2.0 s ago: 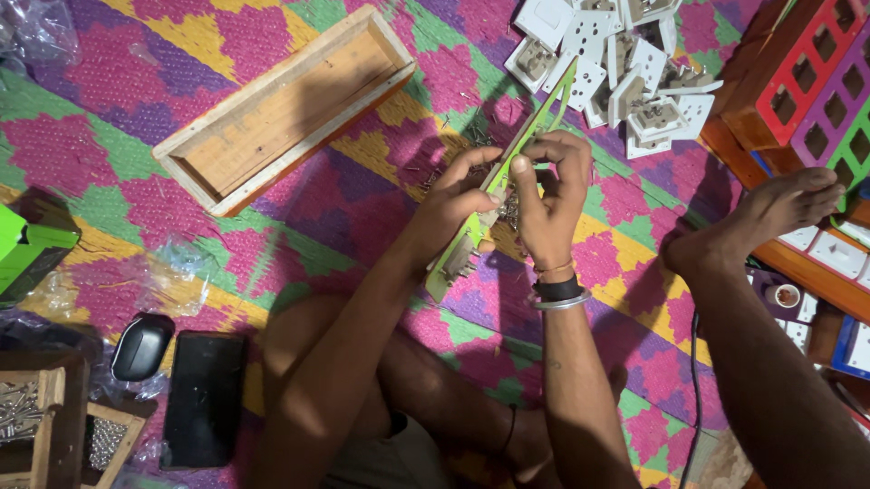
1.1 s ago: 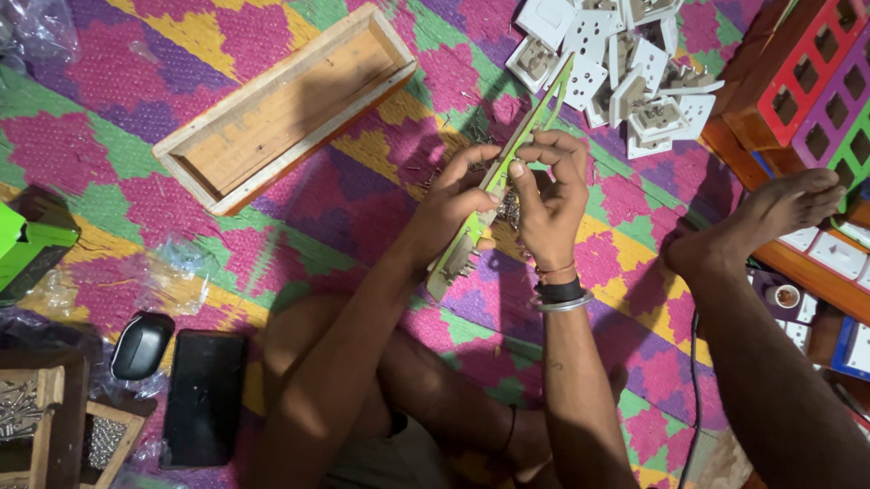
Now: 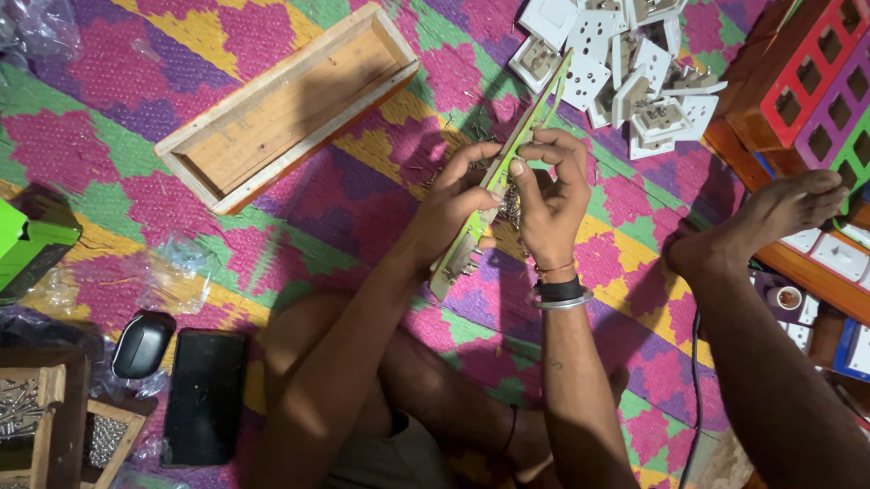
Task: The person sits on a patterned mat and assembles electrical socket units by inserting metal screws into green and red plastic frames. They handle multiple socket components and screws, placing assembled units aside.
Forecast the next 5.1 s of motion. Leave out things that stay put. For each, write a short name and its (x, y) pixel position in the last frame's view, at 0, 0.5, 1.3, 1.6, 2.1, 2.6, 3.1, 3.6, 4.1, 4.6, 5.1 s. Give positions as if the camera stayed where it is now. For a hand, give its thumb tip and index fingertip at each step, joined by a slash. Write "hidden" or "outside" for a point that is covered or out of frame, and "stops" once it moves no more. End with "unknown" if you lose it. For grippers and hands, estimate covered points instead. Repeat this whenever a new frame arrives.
green plastic socket frame: (499, 178) (500, 177) (499, 178) (501, 179) (499, 178) (501, 179) (500, 180) (500, 180) (506, 191) (514, 192) (514, 192)
left hand: (490, 199)/(500, 153) (493, 203)/(502, 154) (495, 203)/(502, 154) (495, 205)/(502, 157) (495, 208)/(503, 156) (499, 206)/(507, 156) (496, 207)/(504, 160) (495, 208)/(503, 159) (502, 212)/(513, 165) (503, 215)/(515, 168) (506, 222)/(519, 175)
right hand: (515, 164)/(522, 152) (516, 165)/(523, 153) (518, 165)/(523, 154) (518, 161)/(528, 157) (514, 168)/(525, 157) (517, 168)/(524, 158) (518, 167)/(527, 161) (517, 167)/(525, 158) (534, 160)/(551, 158) (545, 161)/(561, 165) (545, 169)/(564, 171)

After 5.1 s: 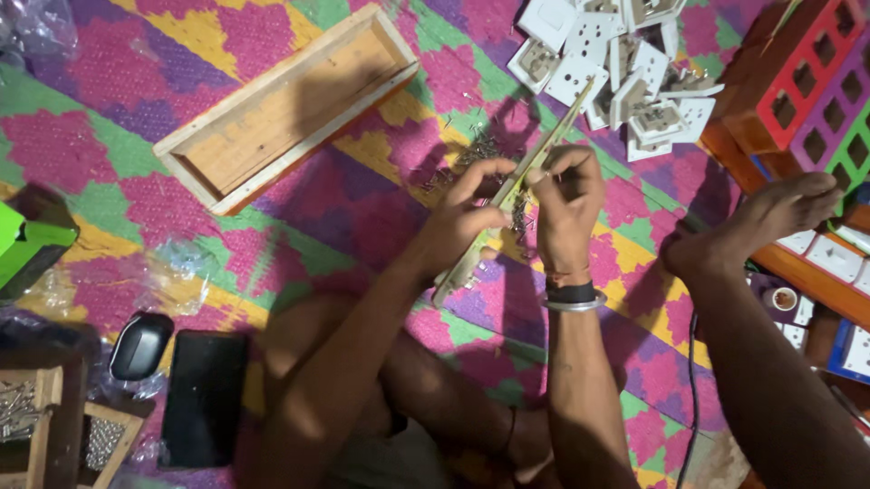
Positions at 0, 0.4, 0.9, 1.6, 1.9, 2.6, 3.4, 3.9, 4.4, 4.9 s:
green plastic socket frame: (511, 193) (509, 177) (440, 156) (462, 178) (462, 181) (467, 188) (443, 173) (444, 176) (457, 190) (461, 193)
white socket module: (627, 99) (627, 99) (644, 100) (597, 177) (587, 166) (563, 157) (533, 135) (533, 141) (549, 168) (555, 171)
left hand: (503, 223)/(515, 175) (495, 243)/(516, 174) (450, 204)/(414, 122) (457, 209)/(461, 128) (452, 214)/(466, 135) (472, 211)/(468, 134) (448, 200)/(434, 130) (446, 207)/(438, 134) (453, 221)/(460, 143) (457, 219)/(462, 145)
right hand: (542, 169)/(560, 171) (603, 166)/(589, 182) (625, 117)/(672, 96) (610, 189)/(632, 158) (591, 172)/(584, 163) (568, 168)/(593, 185) (519, 229)/(533, 215) (537, 224)/(542, 218) (578, 196)/(573, 193) (579, 193)/(576, 193)

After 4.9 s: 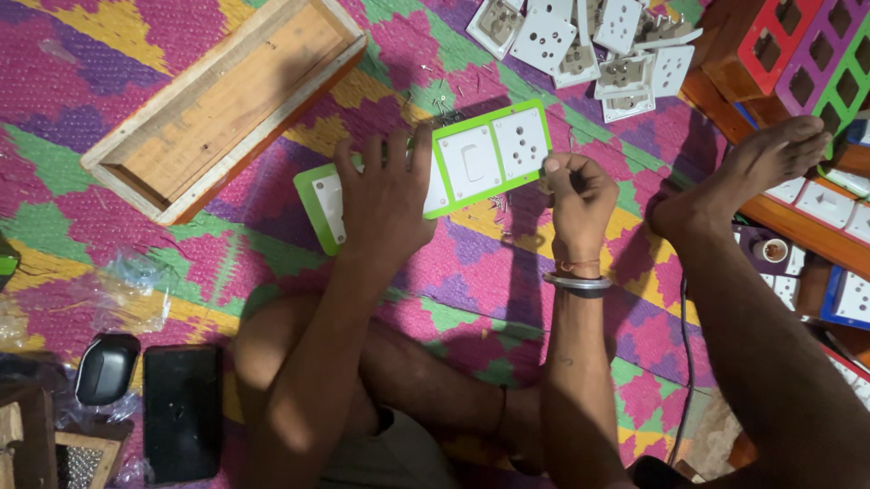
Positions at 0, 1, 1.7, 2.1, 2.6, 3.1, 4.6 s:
white socket module: (522, 143) (504, 122) (506, 136) (505, 133) (510, 149) (526, 129) (506, 139)
left hand: (425, 202)/(420, 122) (416, 199)/(400, 119) (417, 200)/(405, 125) (413, 203)/(404, 127) (415, 195)/(411, 125) (429, 197)/(416, 121) (423, 203)/(412, 128)
right hand: (552, 162)/(549, 163) (501, 211)/(504, 200) (506, 209)/(505, 203) (496, 217)/(499, 207) (529, 192)/(523, 181) (524, 171)/(537, 176) (539, 212)/(540, 214)

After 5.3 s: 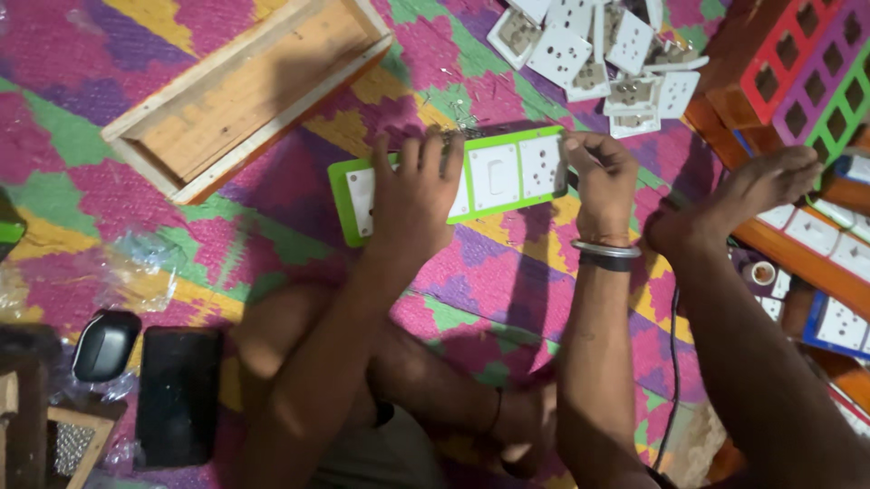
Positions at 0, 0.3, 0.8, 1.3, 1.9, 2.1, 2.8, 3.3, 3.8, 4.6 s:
green plastic socket frame: (451, 183) (456, 181) (434, 161) (437, 167) (438, 177) (439, 173) (437, 176) (455, 188) (458, 181) (456, 181)
white socket module: (542, 166) (545, 166) (524, 126) (525, 136) (528, 154) (528, 146) (527, 150) (544, 172) (552, 167) (552, 164)
left hand: (439, 196)/(456, 127) (440, 204)/(459, 131) (428, 190)/(427, 113) (435, 198)/(434, 120) (427, 199)/(442, 125) (431, 194)/(439, 119) (433, 194)/(441, 123) (439, 198)/(458, 134) stops
right hand: (572, 144)/(570, 139) (568, 139)/(583, 136) (517, 209)/(520, 213) (512, 206)/(519, 203) (555, 176)/(553, 175) (555, 189)/(551, 186) (509, 232)/(510, 225) (547, 152)/(543, 148) (540, 153)/(566, 137) (540, 146)/(553, 147)

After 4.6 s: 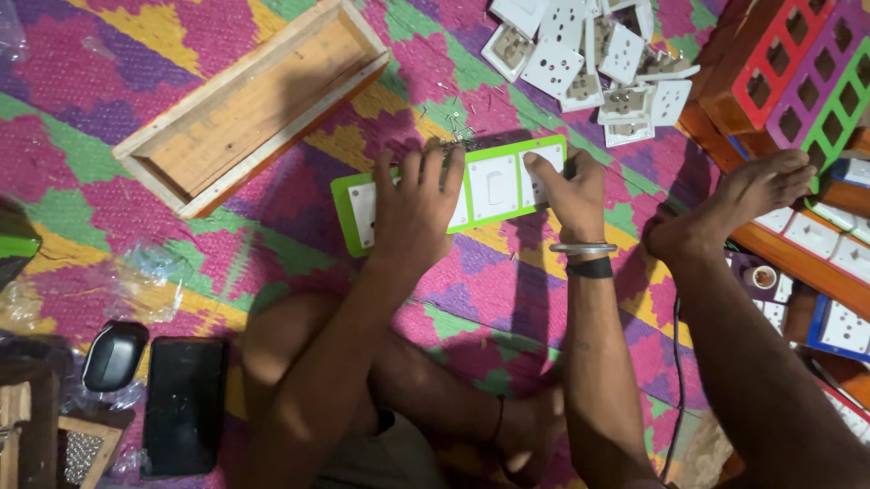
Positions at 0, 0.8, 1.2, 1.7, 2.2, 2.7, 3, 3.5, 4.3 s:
green plastic socket frame: (451, 193) (453, 196) (450, 197) (469, 234) (496, 267) (455, 218) (447, 238) (442, 231) (417, 213)
white socket module: (544, 175) (538, 177) (539, 176) (560, 206) (557, 207) (503, 128) (504, 151) (500, 148) (457, 118)
left hand: (438, 209)/(456, 146) (439, 203)/(455, 148) (440, 222)/(451, 152) (497, 275)/(537, 196) (524, 275)/(581, 206) (476, 202)/(493, 138) (451, 203)/(493, 188) (441, 178)/(493, 166) (406, 152)/(479, 146)
right hand: (533, 157)/(546, 158) (532, 159)/(544, 159) (571, 171)/(555, 179) (590, 198)/(565, 196) (592, 179)/(567, 202) (579, 137)/(540, 150) (560, 178)/(564, 144) (551, 169)/(538, 136) (505, 229)/(506, 221)

